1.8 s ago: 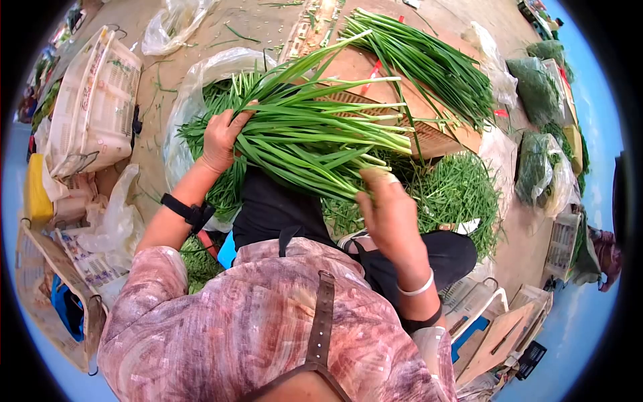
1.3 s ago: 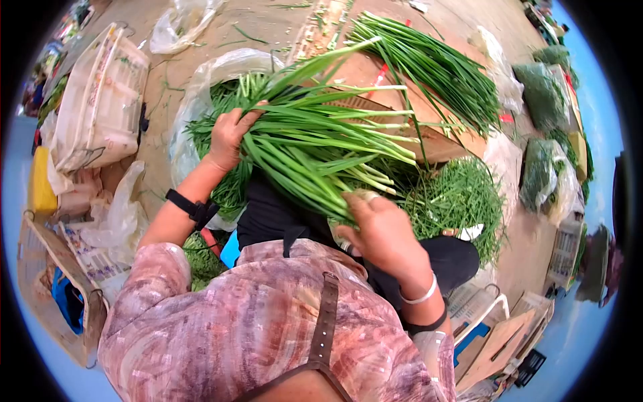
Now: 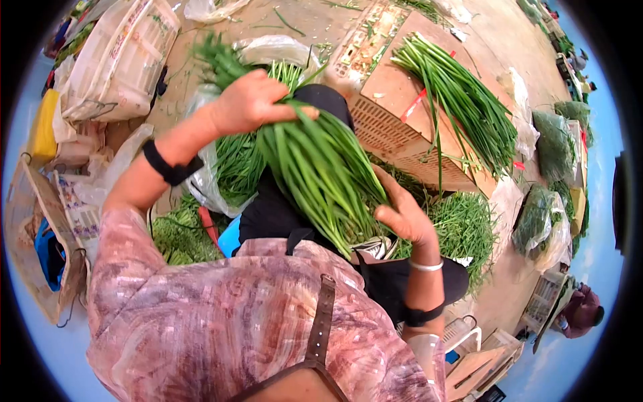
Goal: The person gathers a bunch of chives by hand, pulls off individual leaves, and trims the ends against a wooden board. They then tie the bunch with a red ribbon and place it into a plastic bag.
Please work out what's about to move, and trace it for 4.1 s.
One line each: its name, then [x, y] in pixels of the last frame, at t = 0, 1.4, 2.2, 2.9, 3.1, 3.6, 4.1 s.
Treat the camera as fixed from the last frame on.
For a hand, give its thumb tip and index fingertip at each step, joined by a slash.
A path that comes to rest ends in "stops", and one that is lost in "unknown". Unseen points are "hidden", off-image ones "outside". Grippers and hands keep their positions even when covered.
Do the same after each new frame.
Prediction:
bunch of green chives: [306, 156] [347, 84] [496, 126] [464, 119] [441, 149] [450, 207] [528, 265]
left hand: [282, 109]/[310, 112] [318, 56]/[332, 58] [459, 91]/[488, 97] [404, 58]/[444, 37] [384, 60]/[407, 38] [427, 117]/[445, 112] [425, 105]/[443, 100]
right hand: [373, 211]/[374, 163] [359, 171]/[378, 135] [491, 233]/[508, 199] [504, 207]/[521, 171] [491, 235]/[508, 202] [495, 290]/[515, 263] [517, 324]/[525, 315]

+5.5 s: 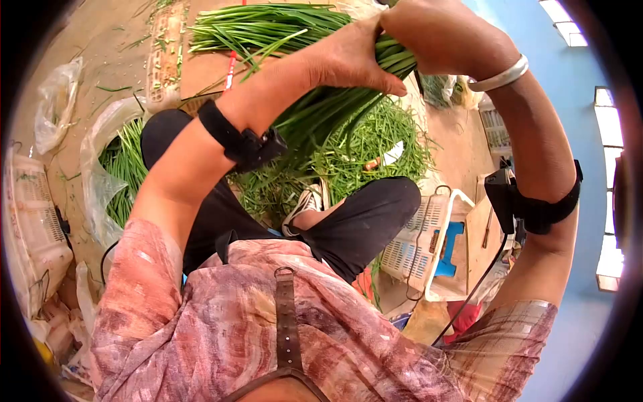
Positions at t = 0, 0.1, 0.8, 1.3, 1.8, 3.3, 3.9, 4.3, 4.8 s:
bunch of green chives: [337, 106] [334, 106] [159, 135] [139, 147] [134, 139] [338, 47] outside [260, 17] [260, 20]
single chive stalk: [273, 47] [273, 47] [273, 47] [273, 47] [273, 47] [273, 47] [273, 47] [266, 60] [240, 59]
left hand: [405, 87]/[404, 36] [394, 88]/[391, 45] [91, 108]/[108, 61] [93, 125]/[102, 83] [104, 127]/[109, 96] [337, 25]/[338, 27] [251, 51]/[241, 38] [248, 70]/[248, 59] [210, 77]/[217, 64]
right hand: [428, 53]/[426, 52] [418, 51]/[414, 46] [320, 51]/[322, 34] [121, 145]/[137, 75] [144, 157]/[128, 92] [351, 69]/[351, 20] outside [267, 20]/outside [262, 34]/outside

